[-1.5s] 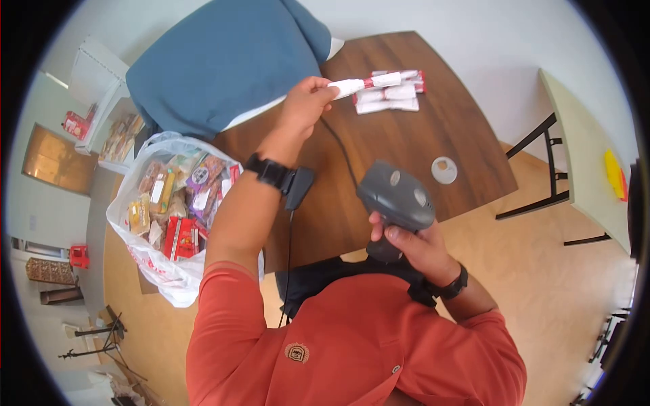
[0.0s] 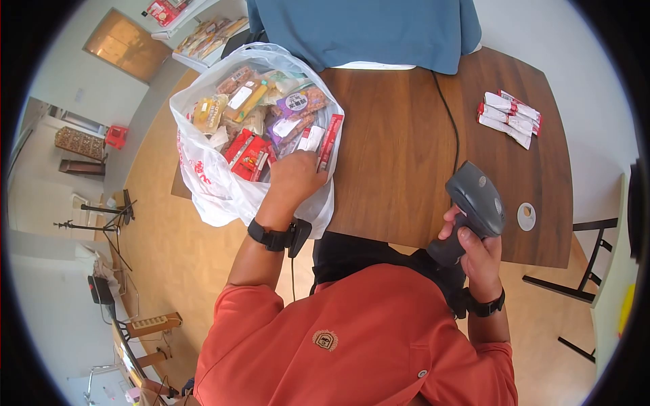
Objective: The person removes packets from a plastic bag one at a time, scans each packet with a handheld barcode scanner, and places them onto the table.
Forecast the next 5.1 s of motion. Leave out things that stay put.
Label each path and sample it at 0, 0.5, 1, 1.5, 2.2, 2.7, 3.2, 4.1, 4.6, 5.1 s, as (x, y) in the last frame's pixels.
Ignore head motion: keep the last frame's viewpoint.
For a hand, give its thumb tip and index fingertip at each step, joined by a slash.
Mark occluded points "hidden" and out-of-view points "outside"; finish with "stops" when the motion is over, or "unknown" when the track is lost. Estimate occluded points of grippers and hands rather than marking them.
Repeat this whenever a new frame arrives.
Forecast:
gray handheld barcode scanner: (474, 203) (475, 207) (471, 204) (451, 203) (508, 222) (518, 229) (479, 201) (472, 209) (461, 207) (460, 214)
red and white stick packet: (330, 142) (328, 123) (435, 134) (427, 134) (489, 115) (514, 112) stops
red and white stick packet: (311, 140) (311, 140) (311, 140) (311, 140) (311, 140) (311, 143) (312, 145) (330, 115) (401, 140) (424, 149)
left hand: (322, 172)/(310, 167) (305, 140)/(300, 134) (404, 153)/(401, 132) (402, 158)/(401, 133) (481, 122)/(480, 107) (484, 105)/(486, 88) (308, 163)/(300, 162) (309, 128)/(322, 124) (373, 132)/(396, 139) (412, 149)/(420, 152)
right hand: (463, 232)/(459, 204) (464, 234)/(461, 206) (456, 236)/(455, 217) (442, 234)/(438, 212) (494, 248)/(492, 225) (502, 252)/(503, 229) (470, 230)/(464, 203) (460, 238)/(456, 211) (451, 239)/(451, 219) (450, 247)/(450, 229)

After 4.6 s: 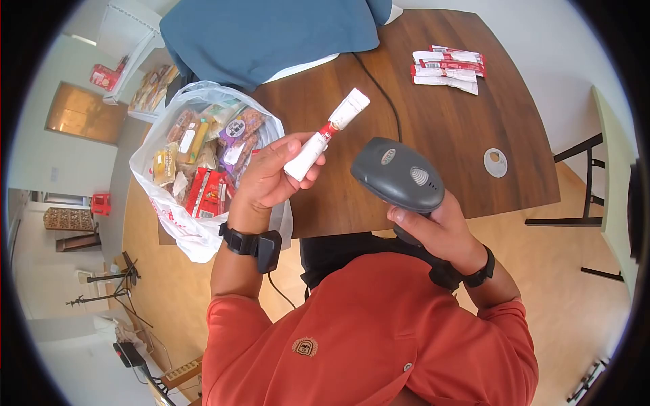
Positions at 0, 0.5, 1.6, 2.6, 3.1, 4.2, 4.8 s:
gray handheld barcode scanner: (399, 179) (402, 186) (468, 184) (411, 170) (416, 157) (467, 187) (419, 168)
red and white stick packet: (327, 133) (355, 133) (458, 77) stops
red and white stick packet: hidden (255, 165) (255, 165) (227, 169) (308, 129) (451, 62) (444, 68)
left hand: (289, 138)/(319, 135) (333, 139)/(347, 137) (438, 89)/(439, 80) (230, 177)/(231, 181) (291, 158)/(291, 157) (442, 76)/(437, 68) (228, 200)/(225, 204)
right hand: (398, 215)/(393, 194) (401, 222)/(396, 205) (457, 217)/(447, 192) (409, 205)/(397, 175) (409, 197)/(406, 175) (455, 226)/(444, 197) (417, 201)/(402, 173)

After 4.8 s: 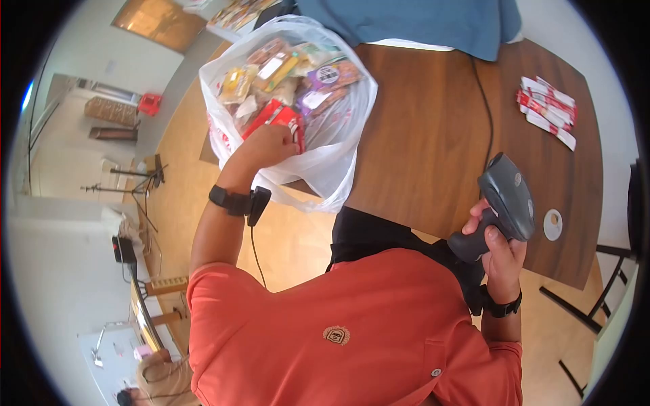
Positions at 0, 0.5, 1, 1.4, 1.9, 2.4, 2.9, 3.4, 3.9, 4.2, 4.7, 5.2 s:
gray handheld barcode scanner: (506, 201) (492, 201) (491, 204) (495, 209) (483, 195) (487, 193) (509, 206) (533, 232) (500, 201) (490, 200) (478, 199) (498, 200)
red and white stick packet: (301, 137) (296, 133) (319, 90) (385, 86) (406, 126) (417, 138) (445, 124) (549, 136) (538, 142) stops
red and white stick packet: hidden hidden hidden hidden hidden hidden hidden hidden hidden hidden (281, 142) (436, 110)
left hand: (295, 142)/(289, 145) (295, 149)/(286, 150) (304, 106)/(326, 98) (396, 102)/(397, 90) (425, 132)/(413, 119) (436, 145)/(428, 131) (462, 144)/(464, 138) (536, 133)/(541, 121) (292, 148)/(293, 144) (290, 143)/(284, 140) (284, 132)/(278, 129) (388, 98)/(403, 108)
right hand: (491, 231)/(488, 197) (476, 232)/(476, 199) (473, 235)/(472, 206) (479, 239)/(478, 225) (466, 230)/(469, 209) (471, 223)/(473, 200) (489, 234)/(492, 211) (514, 255)/(515, 235) (487, 231)/(484, 200) (476, 229)/(473, 199) (462, 228)/(461, 198) (477, 232)/(478, 205)

